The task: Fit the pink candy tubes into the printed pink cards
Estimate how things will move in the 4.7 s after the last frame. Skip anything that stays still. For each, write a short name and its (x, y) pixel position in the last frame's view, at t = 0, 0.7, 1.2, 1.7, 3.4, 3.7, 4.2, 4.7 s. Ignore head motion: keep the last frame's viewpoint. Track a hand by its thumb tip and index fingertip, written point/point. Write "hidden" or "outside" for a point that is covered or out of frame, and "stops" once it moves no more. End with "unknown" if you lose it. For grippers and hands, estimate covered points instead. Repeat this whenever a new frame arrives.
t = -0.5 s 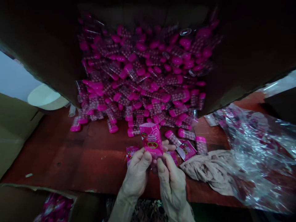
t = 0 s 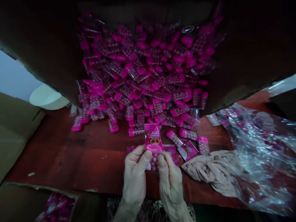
printed pink card sleeve: (153, 138) (145, 148) (141, 143) (131, 139) hidden hidden hidden hidden
pink-capped candy tube: (154, 158) (149, 170) (145, 161) (138, 157) hidden hidden hidden hidden
left hand: (151, 150)/(155, 144) (144, 149)/(155, 149) (139, 149)/(150, 147) (133, 145)/(143, 144) unknown
right hand: (162, 159)/(152, 156) (157, 166)/(147, 172) (151, 158)/(142, 160) (144, 165)/(138, 160) (201, 171)/(199, 168) (178, 160)/(182, 154) (152, 160)/(148, 160) (154, 162)/(151, 171)

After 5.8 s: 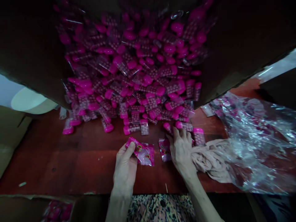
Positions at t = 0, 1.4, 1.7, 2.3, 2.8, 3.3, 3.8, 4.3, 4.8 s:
printed pink card sleeve: (135, 147) (137, 142) (140, 142) (141, 139) (140, 142) (141, 140) (139, 141) (132, 146) (130, 144)
pink-capped candy tube: (169, 128) (153, 150) (153, 152) (155, 151) (157, 153) (157, 153) (155, 152) (147, 153) (158, 148)
left hand: (135, 142)/(132, 142) (131, 133)/(133, 135) (133, 134)/(135, 136) (147, 141)/(145, 138) (153, 147)/(149, 138) (154, 148)/(158, 142) (153, 150)/(160, 146) (128, 138)/(126, 141) (120, 138)/(119, 141)
right hand: (171, 132)/(172, 126) (154, 155)/(160, 141) (153, 156)/(159, 142) (155, 156)/(157, 143) (154, 158)/(158, 145) (156, 159)/(159, 147) (155, 158)/(158, 142) (152, 159)/(146, 149) (159, 152)/(160, 141)

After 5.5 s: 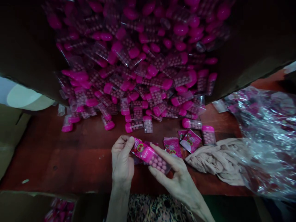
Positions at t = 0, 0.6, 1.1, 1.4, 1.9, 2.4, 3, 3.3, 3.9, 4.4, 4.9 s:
printed pink card sleeve: (141, 150) (140, 139) (143, 140) (143, 140) (146, 141) (144, 142) (141, 139) (139, 142) (137, 139) (135, 146) (127, 145)
pink-capped candy tube: (156, 161) (156, 154) (158, 155) (157, 155) (159, 156) (154, 158) (150, 156) (150, 158) (150, 154) (148, 162) (140, 158)
left hand: (134, 136)/(130, 141) (150, 144)/(151, 143) (153, 149)/(155, 150) (149, 148)/(151, 148) (152, 149)/(155, 149) (149, 148)/(155, 146) (142, 147)/(150, 146) (140, 151)/(152, 150) (138, 147)/(146, 146) (139, 154)/(149, 148) (128, 148)/(138, 143)
right hand: (153, 166)/(151, 144) (155, 159)/(156, 141) (158, 161)/(163, 141) (157, 159)/(157, 142) (158, 159)/(158, 148) (154, 159)/(149, 158) (152, 159)/(143, 158) (151, 163)/(146, 164) (148, 156)/(144, 161) (144, 163)/(140, 160) (141, 161)/(136, 163)

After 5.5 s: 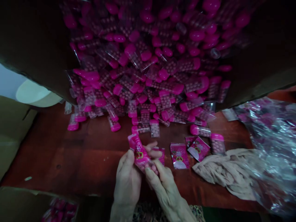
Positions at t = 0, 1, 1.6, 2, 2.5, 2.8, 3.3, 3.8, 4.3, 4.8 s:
printed pink card sleeve: (139, 151) (139, 145) (137, 146) (134, 147) (134, 151) (135, 155) (130, 152) (131, 155) (133, 153) (139, 149)
pink-capped candy tube: (148, 165) (148, 162) (147, 162) (146, 164) (147, 167) (149, 174) (145, 173) (147, 177) (140, 185) (144, 179)
left hand: (128, 147)/(147, 148) (139, 151)/(148, 151) (134, 150)/(138, 147) (132, 151)/(146, 146) (129, 151)/(134, 152) (139, 171)/(143, 160) (136, 167)/(141, 161) (140, 172)/(145, 163) (133, 172)/(135, 165) (138, 166)/(136, 162)
right hand: (150, 163)/(140, 164) (149, 164)/(143, 166) (149, 163)/(145, 172) (146, 166)/(142, 163) (146, 169)/(142, 169) (148, 178)/(144, 181) (149, 177)/(146, 174) (151, 188)/(146, 189) (134, 205)/(142, 175) (143, 186)/(149, 169)

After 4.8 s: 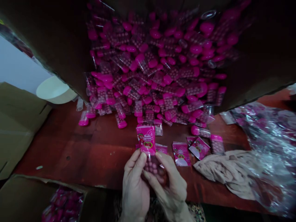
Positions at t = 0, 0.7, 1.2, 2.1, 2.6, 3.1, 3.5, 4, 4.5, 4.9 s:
printed pink card sleeve: (147, 140) (164, 154) (164, 153) (168, 152) (147, 134) (147, 141) (158, 151) (151, 151) (150, 149) (147, 145)
pink-capped candy tube: (152, 164) (159, 172) (160, 173) (163, 174) (158, 154) (164, 160) (180, 175) (174, 176) (167, 170) (166, 165)
left hand: (146, 153)/(144, 151) (158, 162)/(161, 158) unknown
right hand: (150, 172)/(156, 155) (174, 143)/(169, 147) (173, 139)/(168, 147) (178, 146)/(175, 140) (161, 160)/(158, 150) (169, 166)/(161, 157) (177, 182)/(173, 163) (170, 181)/(161, 166) (176, 172)/(163, 179) (166, 174)/(158, 168)

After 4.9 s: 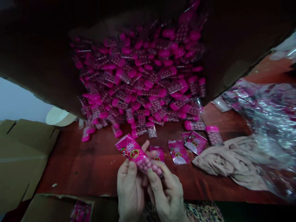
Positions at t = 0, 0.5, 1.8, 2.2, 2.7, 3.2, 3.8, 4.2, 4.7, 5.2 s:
printed pink card sleeve: (130, 150) (128, 155) (127, 155) (127, 156) (126, 164) (127, 162) (127, 165) (126, 159) (129, 158) (124, 156)
pink-capped candy tube: (148, 165) (146, 169) (140, 167) (139, 166) (139, 170) (142, 169) (144, 171) (142, 169) (141, 172) (139, 170)
left hand: (133, 159)/(140, 149) (126, 161)/(142, 152) (120, 148)/(118, 149) (122, 149)/(118, 152) (115, 152)/(121, 156) (118, 157)/(119, 153) (109, 160)/(118, 156) (135, 166)/(134, 163) (132, 169)/(135, 163) (130, 166)/(137, 160)
right hand: (149, 173)/(145, 170) (147, 174)/(143, 167) (145, 176)/(137, 157) (145, 174)/(136, 156) (146, 177)/(137, 159) (150, 177)/(142, 161) (150, 173)/(140, 161) (147, 176)/(141, 162) (146, 178)/(140, 169) (142, 176)/(135, 168)

